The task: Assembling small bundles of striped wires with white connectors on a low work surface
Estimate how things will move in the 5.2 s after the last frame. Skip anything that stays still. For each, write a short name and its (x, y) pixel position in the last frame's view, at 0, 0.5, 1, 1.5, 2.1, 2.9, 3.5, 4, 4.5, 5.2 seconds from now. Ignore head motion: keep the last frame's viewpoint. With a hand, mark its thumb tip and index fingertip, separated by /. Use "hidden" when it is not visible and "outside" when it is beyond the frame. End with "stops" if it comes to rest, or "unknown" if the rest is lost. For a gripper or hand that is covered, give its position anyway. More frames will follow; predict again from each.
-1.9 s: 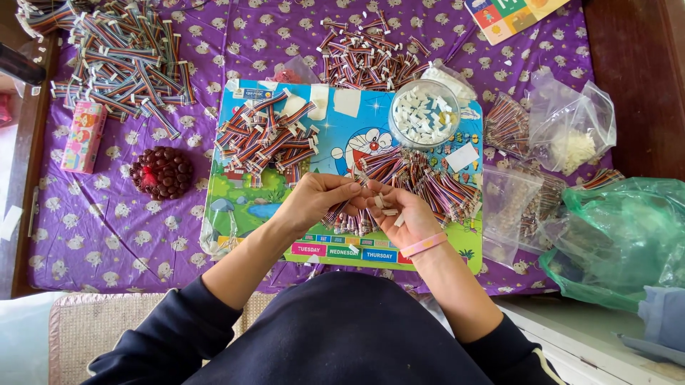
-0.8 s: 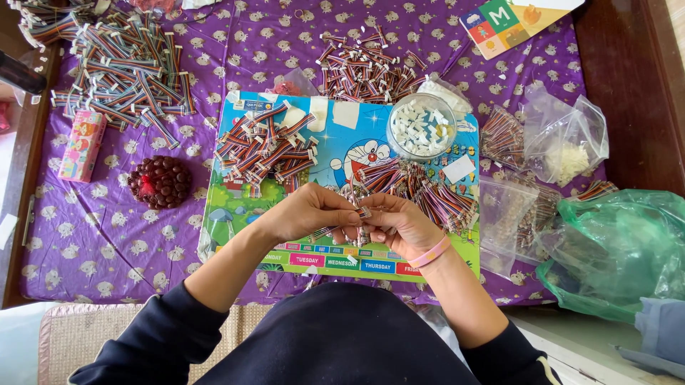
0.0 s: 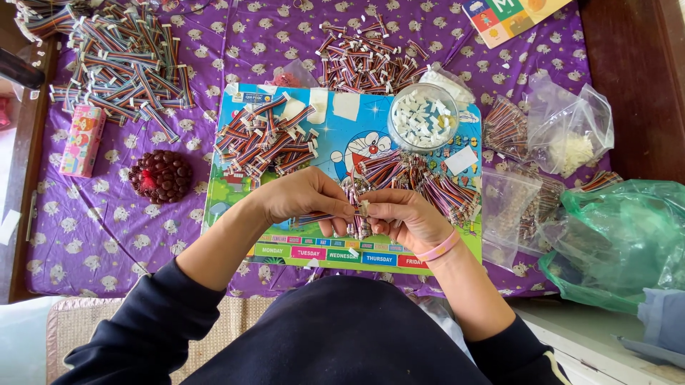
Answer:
striped wire bundle: (318, 217) (317, 217) (318, 218) (320, 218) (321, 206) (331, 187) (338, 184) (295, 138) hidden hidden
striped wire bundle: hidden hidden hidden hidden hidden hidden hidden hidden (393, 209) (365, 184)
small white connector: (364, 209) (364, 209) (362, 207) (362, 208) (363, 195) (366, 175) (366, 179) hidden hidden hidden
left hand: (352, 215)/(355, 218) (351, 216)/(356, 218) (352, 215)/(357, 219) (351, 212)/(354, 219) (355, 200)/(360, 206) (359, 180)/(365, 193) (356, 180)/(359, 198) (301, 146)/(303, 143) (350, 181)/(347, 179) (371, 162)/(379, 166)
right hand: (371, 212)/(362, 198) (372, 213)/(364, 198) (369, 212)/(362, 199) (365, 213)/(360, 201) (361, 198)/(362, 189) (368, 179)/(370, 172) (361, 181)/(363, 175) (411, 199)/(414, 208) (389, 226)/(406, 242) (368, 211)/(369, 227)

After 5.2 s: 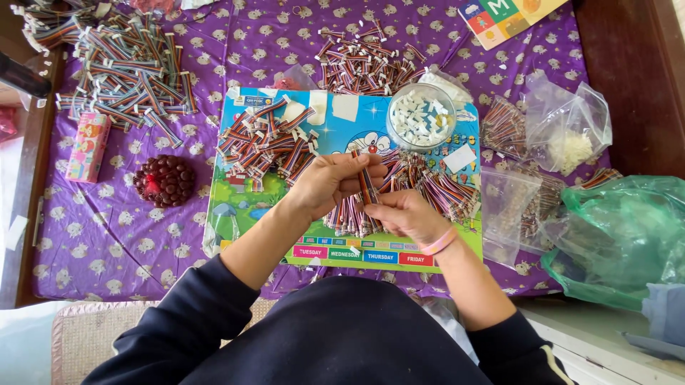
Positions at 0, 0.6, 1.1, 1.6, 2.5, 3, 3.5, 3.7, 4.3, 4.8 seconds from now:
striped wire bundle: (365, 180) (372, 188) (351, 185) (344, 203) (325, 209) (323, 208) (331, 203) (334, 198) (340, 191) (301, 163)
small white connector: hidden hidden (383, 186) (375, 192) (371, 201) (366, 202) (367, 194) (366, 190) (368, 187) hidden
left hand: (370, 158)/(379, 162) (378, 190)/(382, 196) (367, 179)/(371, 186) (368, 202)/(375, 212) (361, 210)/(361, 216) (357, 212)/(360, 216) (360, 205)/(364, 210) (360, 198)/(364, 206) (361, 184)/(359, 203) (308, 160)/(307, 165)
right hand: (369, 207)/(370, 222) (375, 171)/(370, 172) (385, 184)/(368, 171) (381, 188)/(374, 182) (378, 202)/(369, 194) (374, 204)/(368, 195) (365, 198)/(366, 190) (363, 193)/(363, 187) (366, 190)/(368, 183) (401, 201)/(403, 204)

